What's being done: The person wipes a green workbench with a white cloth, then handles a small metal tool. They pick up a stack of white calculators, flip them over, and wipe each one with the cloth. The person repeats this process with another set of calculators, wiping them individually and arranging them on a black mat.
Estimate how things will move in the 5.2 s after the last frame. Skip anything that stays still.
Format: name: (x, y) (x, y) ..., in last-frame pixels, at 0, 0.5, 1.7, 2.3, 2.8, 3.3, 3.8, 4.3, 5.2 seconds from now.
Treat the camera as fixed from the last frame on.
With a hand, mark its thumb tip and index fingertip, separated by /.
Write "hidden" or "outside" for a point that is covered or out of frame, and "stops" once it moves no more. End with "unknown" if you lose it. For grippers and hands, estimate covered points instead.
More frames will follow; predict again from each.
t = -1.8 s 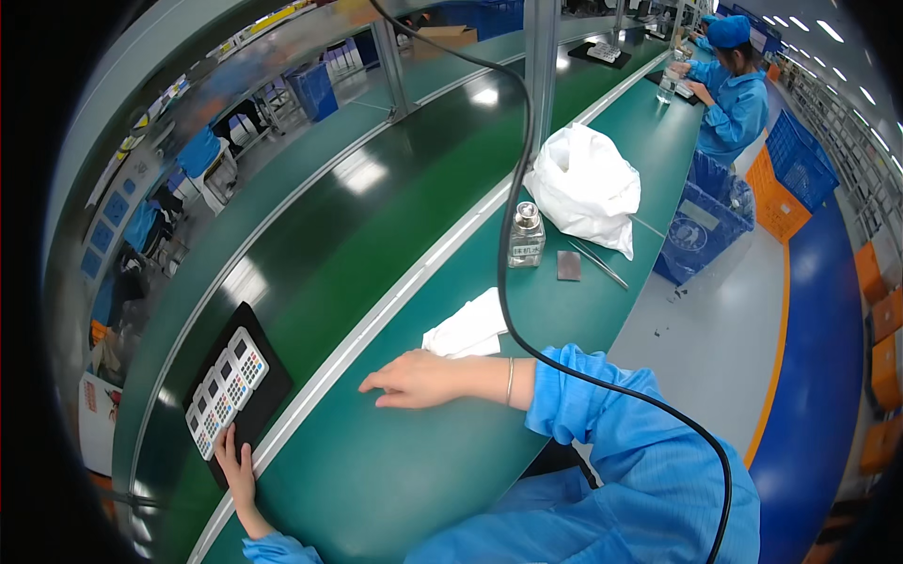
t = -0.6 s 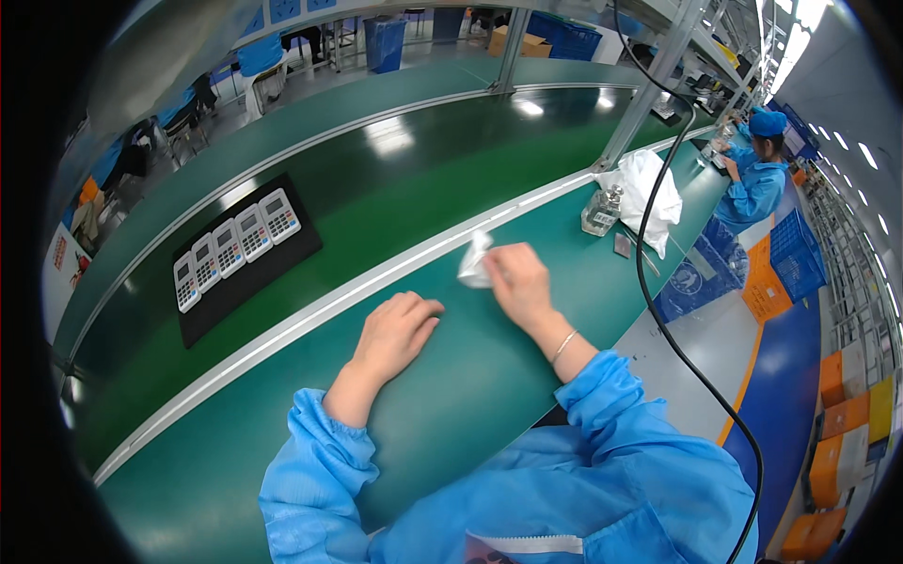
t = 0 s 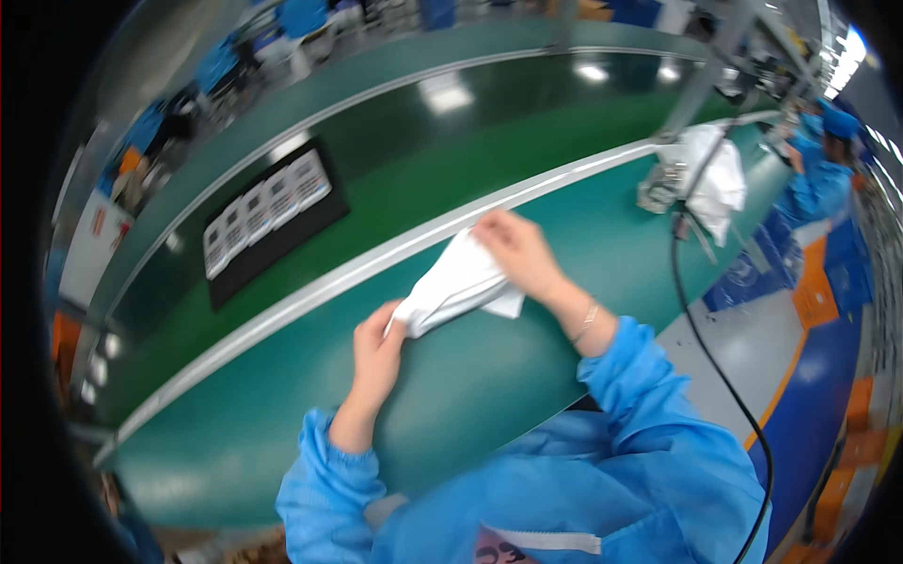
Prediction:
white cloth: (459, 282) (467, 264) (500, 278) (504, 273) (556, 189) (647, 182) stops
left hand: (407, 317)/(413, 311) (404, 299)/(402, 289) (447, 319)/(436, 265) (449, 316)/(439, 264) (425, 282)/(426, 259) (428, 292)/(428, 270) (445, 279)/(444, 256) (445, 277)/(442, 254) (459, 267)/(456, 245)
right hand: (473, 234)/(476, 233) (504, 218)/(507, 214) (555, 225)/(563, 223) (531, 220)/(544, 214) (602, 154)/(590, 161) (701, 167)/(699, 167) (729, 157)/(730, 155) (696, 177)/(693, 175) (717, 178)/(710, 168)

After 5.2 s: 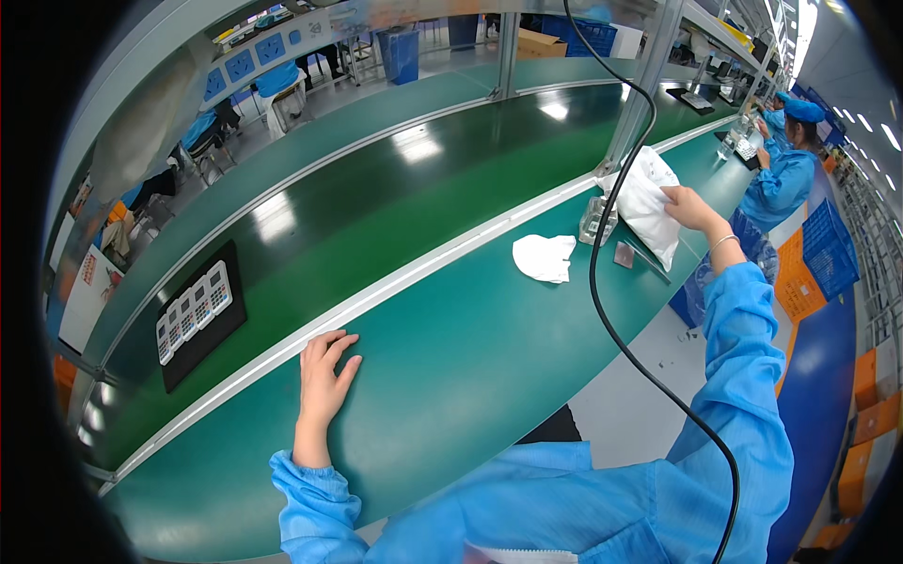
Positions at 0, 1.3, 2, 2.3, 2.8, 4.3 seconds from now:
left hand: (357, 362)/(353, 340) (365, 355)/(360, 335) (372, 347)/(368, 327) stops
right hand: (666, 210)/(659, 198) (649, 172)/(646, 174) (658, 164)/(656, 164) (661, 157)/(657, 158) (649, 201)/(660, 203) (637, 205)/(641, 207)

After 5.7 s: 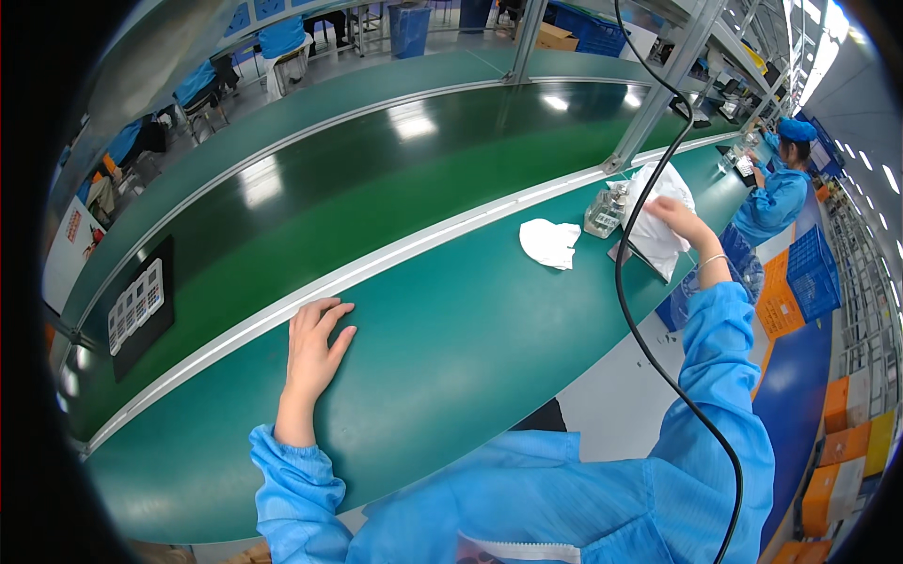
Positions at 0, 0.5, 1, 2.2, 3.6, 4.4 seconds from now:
metal tweezers: (643, 259) (643, 259) (643, 259) (633, 242) (367, 335) (386, 365)
right hand: (650, 196)/(659, 220) (632, 193)/(640, 183) (630, 171)/(641, 154) (638, 254)/(638, 244) (374, 335)/(379, 351) (391, 369)/(392, 356)

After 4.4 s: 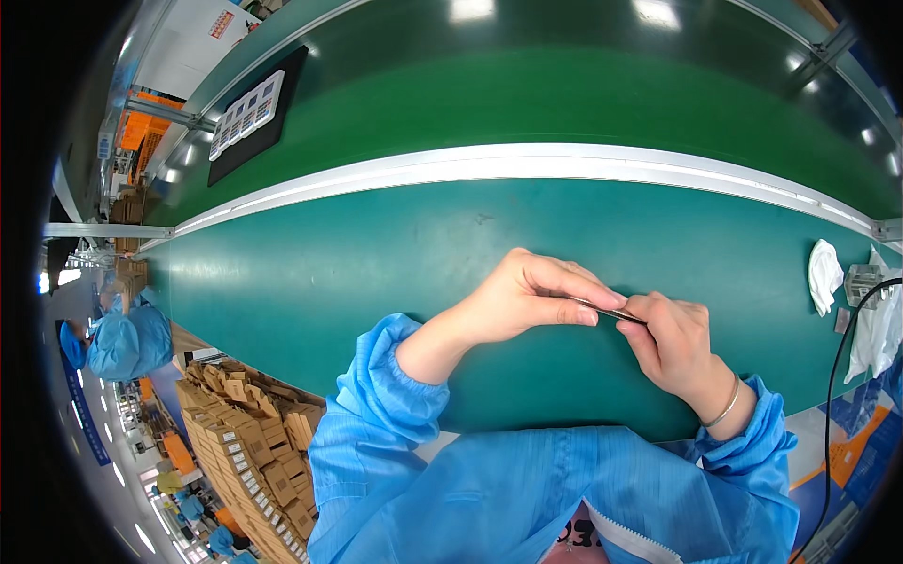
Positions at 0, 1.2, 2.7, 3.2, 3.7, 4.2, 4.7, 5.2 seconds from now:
metal tweezers: (610, 312) (623, 329) hidden hidden hidden (631, 302) (631, 284) (620, 271)
left hand: (590, 322)/(613, 302) (597, 342)/(616, 328) (623, 378)/(645, 367) (623, 362)/(644, 351) (620, 345)/(638, 334) (614, 294)/(645, 267) (603, 260)/(623, 247) (578, 229)/(596, 221)
right hand: (614, 322)/(626, 310) (627, 340)/(620, 329) (623, 310)/(624, 296) (625, 314)/(628, 305) (627, 319)/(628, 315) (653, 306)/(623, 334) (648, 278)/(610, 281) (644, 283)/(617, 288)

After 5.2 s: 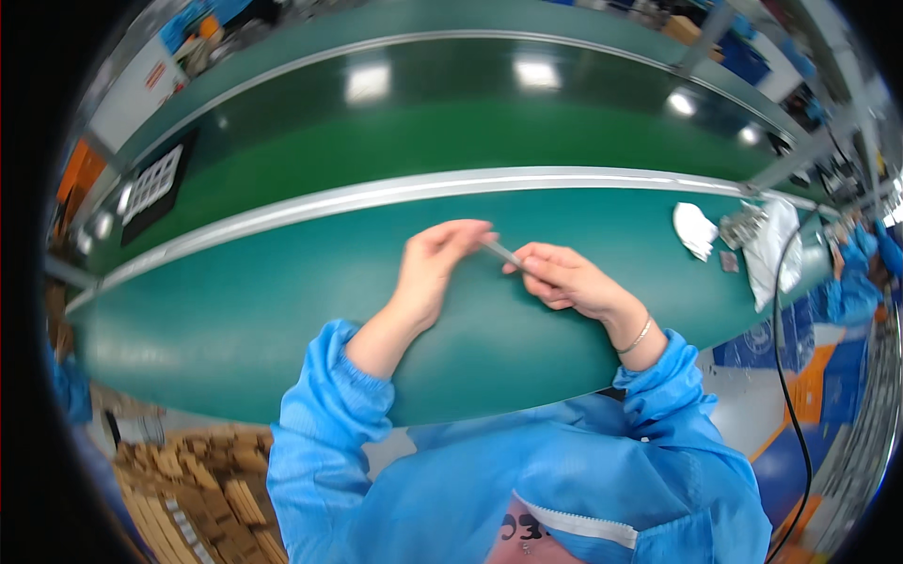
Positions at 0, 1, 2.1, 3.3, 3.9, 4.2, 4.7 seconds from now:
metal tweezers: (508, 257) (744, 272) (515, 262) (516, 269) (525, 256) (514, 273) (614, 202)
left hand: (468, 227)/(482, 225) (439, 229)/(452, 228) (461, 232)/(474, 241) (472, 254)/(499, 242) (484, 250)/(476, 202) (481, 244)/(468, 200) (480, 266)/(487, 266)
right hand: (528, 260)/(509, 273) (741, 292)/(744, 284) (533, 260)/(516, 286) (531, 264)/(515, 294) (538, 254)/(517, 278) (524, 273)/(508, 299) (618, 225)/(610, 219)

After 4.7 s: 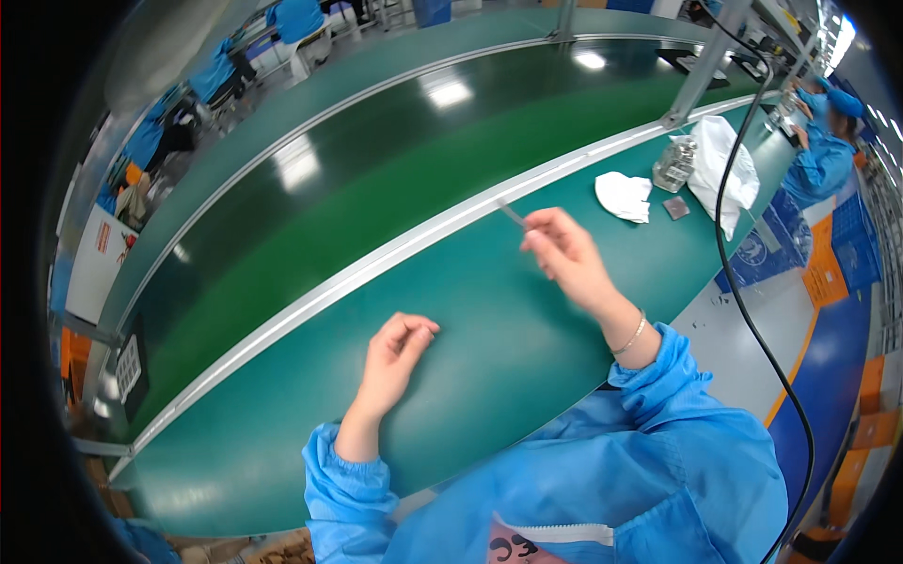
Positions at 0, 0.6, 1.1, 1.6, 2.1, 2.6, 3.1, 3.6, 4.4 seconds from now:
metal tweezers: (518, 220) (700, 212) (695, 211) (695, 209) (706, 210) (698, 212) stops
left hand: (423, 330)/(431, 326) (433, 343)/(439, 334) (432, 347)/(439, 339) (450, 348)/(457, 341) (450, 343)/(455, 336) (394, 318)/(398, 311) (400, 275)/(395, 260) (459, 239)/(471, 243) (460, 239)/(472, 244)
right hand: (534, 239)/(526, 234) (704, 225)/(708, 227) (688, 215)/(703, 212) (700, 221)/(702, 213) (714, 214)/(721, 212) (484, 282)/(482, 267) (427, 307)/(424, 296) (448, 290)/(443, 280) (444, 286)/(443, 281)

